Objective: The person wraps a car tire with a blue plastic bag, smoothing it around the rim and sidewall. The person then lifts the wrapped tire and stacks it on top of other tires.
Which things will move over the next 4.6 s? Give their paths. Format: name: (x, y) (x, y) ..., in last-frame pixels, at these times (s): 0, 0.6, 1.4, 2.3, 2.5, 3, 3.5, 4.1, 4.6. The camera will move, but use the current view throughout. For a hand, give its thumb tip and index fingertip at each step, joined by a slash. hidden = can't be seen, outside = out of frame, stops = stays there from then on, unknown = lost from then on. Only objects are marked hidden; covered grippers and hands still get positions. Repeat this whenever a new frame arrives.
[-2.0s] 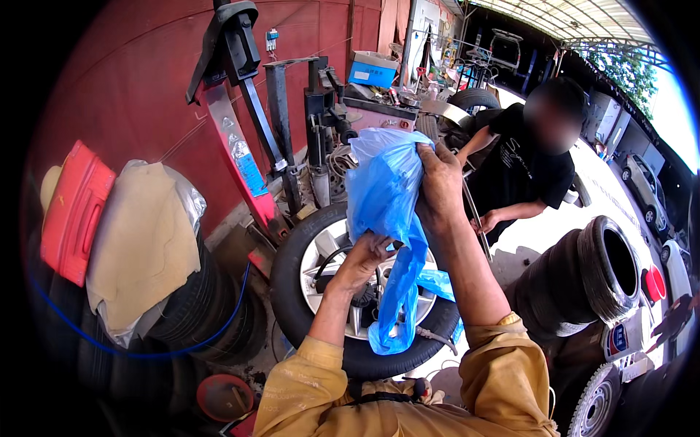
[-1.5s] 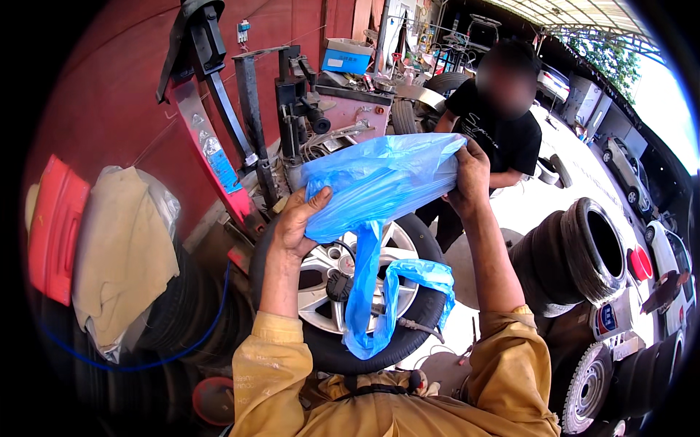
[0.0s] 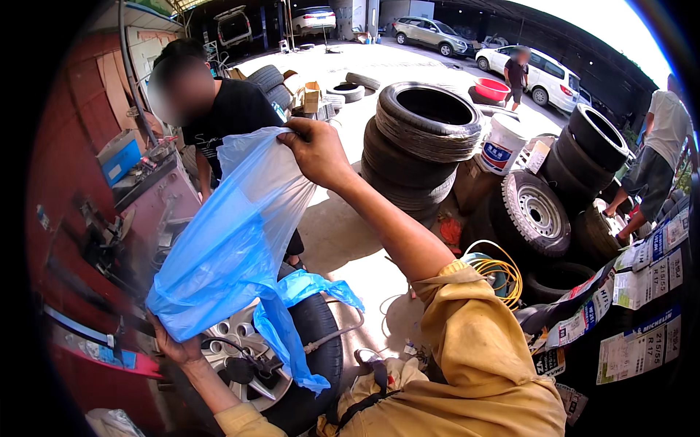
blue plastic bag: (238, 240) (251, 252) (237, 256) (258, 238) (247, 239) (261, 241) (242, 238) (239, 275) (217, 277)
left hand: (147, 323)/(151, 298) (208, 309)/(214, 290) (246, 275)/(240, 263) (217, 294)/(256, 261) (204, 271)/(220, 245) (196, 284)/(196, 271) (171, 278)/(163, 270) (183, 271)/(181, 262) (138, 300)/(138, 293)
right hand: (280, 136)/(281, 130) (292, 130)/(294, 123) (207, 179)/(204, 181) (224, 104)/(219, 106) (263, 109)/(253, 107) (325, 111)/(316, 108) (311, 109)/(308, 114) (244, 268)/(240, 283) (266, 232)/(262, 237)

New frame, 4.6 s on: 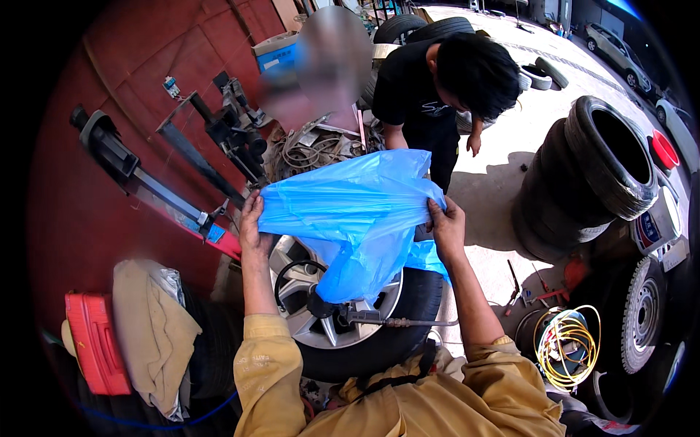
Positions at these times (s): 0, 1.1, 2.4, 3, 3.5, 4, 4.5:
blue plastic bag: (355, 213) (388, 245) (392, 249) (399, 226) (391, 199) (405, 199) (409, 193)
left hand: (256, 196)/(259, 188) (313, 237)/(324, 233) (317, 262)/(324, 240) (386, 245)/(381, 227) (323, 207)/(324, 217) (408, 215)/(400, 213) (411, 209)/(404, 212)
right hand: (431, 197)/(424, 198) (474, 201)/(468, 202) (474, 211)/(469, 211) (454, 175)/(447, 175) (456, 134)/(448, 134) (446, 148)/(437, 149) (460, 133)/(450, 133)

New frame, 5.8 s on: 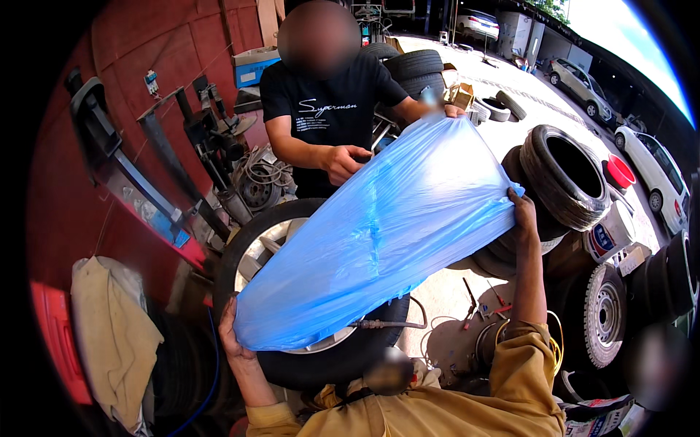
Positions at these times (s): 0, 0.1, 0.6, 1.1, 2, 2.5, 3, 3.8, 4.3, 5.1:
blue plastic bag: (374, 235) (377, 241) (374, 251) (342, 250) (313, 291) (313, 303) (364, 270) (370, 264) (324, 277) (297, 342)
left hand: (230, 300)/(239, 292) (233, 310)/(243, 302) (251, 346)/(279, 334) (313, 399)/(307, 369) (246, 356)/(261, 346) (239, 364)/(254, 352) (251, 362)/(259, 360) (297, 330)/(309, 327) (259, 391)/(286, 371) (226, 414)/(242, 396)
right hand: (510, 187)/(505, 190) (511, 189)/(505, 192) (507, 221)/(496, 222) (393, 308)/(368, 301) (368, 298)/(358, 305) (379, 313)/(366, 324) (441, 287)/(422, 276) (469, 312)/(446, 302) (391, 356)/(373, 343) (395, 408)/(384, 399)

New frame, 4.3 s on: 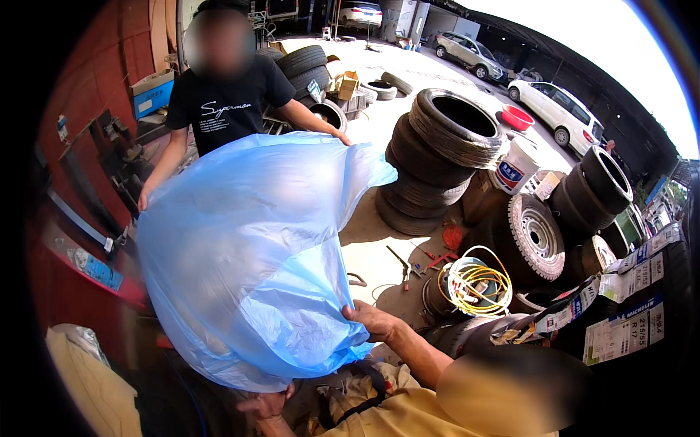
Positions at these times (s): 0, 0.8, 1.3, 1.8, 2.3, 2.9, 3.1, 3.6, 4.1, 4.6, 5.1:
blue plastic bag: (257, 251) (253, 328) (258, 362) (264, 356) (279, 324) (275, 323) (263, 325) (262, 344) (262, 353) (272, 372) (299, 358)
left hand: (239, 393)/(255, 362) outside/(227, 412) outside outside outside outside outside outside outside outside outside
right hand: (343, 302)/(323, 304) (371, 354)/(357, 356) (383, 345)/(369, 352) (387, 386)/(378, 384) (391, 361)/(393, 362) (398, 332)/(405, 337) (322, 395)/(320, 383) (306, 424)/(301, 419) (268, 433)/(273, 424) (391, 375)/(388, 379) (488, 360)/(490, 360)

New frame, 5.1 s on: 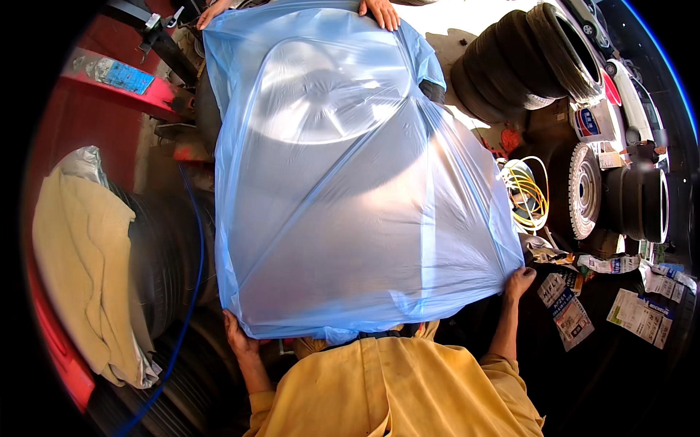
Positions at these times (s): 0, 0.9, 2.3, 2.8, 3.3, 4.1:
blue plastic bag: (355, 180) (344, 185) (346, 188) (351, 171) (340, 165) (364, 111)
left hand: (222, 312)/(230, 300) (243, 370)/(251, 354) (264, 348)/(272, 348) (299, 349)/(306, 351) (262, 289)/(261, 282) (270, 79)/(242, 97)
right hand: (524, 266)/(524, 267) (496, 271)/(468, 239) (501, 281)/(494, 286) (528, 273)/(524, 276) (527, 238)/(508, 216) (486, 293)/(490, 285)

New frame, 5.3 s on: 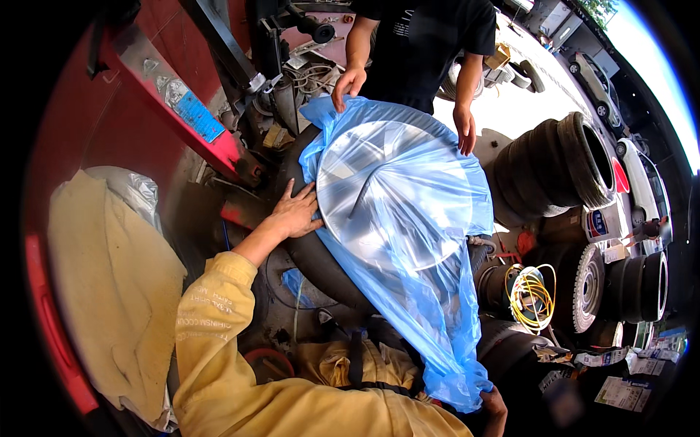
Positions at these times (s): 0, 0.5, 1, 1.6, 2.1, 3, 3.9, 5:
blue plastic bag: (405, 229) (413, 245) (413, 234) (389, 216) (344, 197) (321, 228) (329, 238) (333, 255)
left hand: (322, 222)/(322, 196) (378, 291)/(378, 265) (353, 305)/(359, 292) (255, 365)/(249, 353) outside/(217, 424) outside outside outside/(296, 428)
right hand: (475, 393)/(472, 385) (474, 398)/(474, 390) (503, 260)/(494, 261) (485, 138)/(480, 139) (369, 43)/(367, 47) (425, 130)/(427, 128) (310, 139)/(311, 138) (310, 231)/(318, 220)

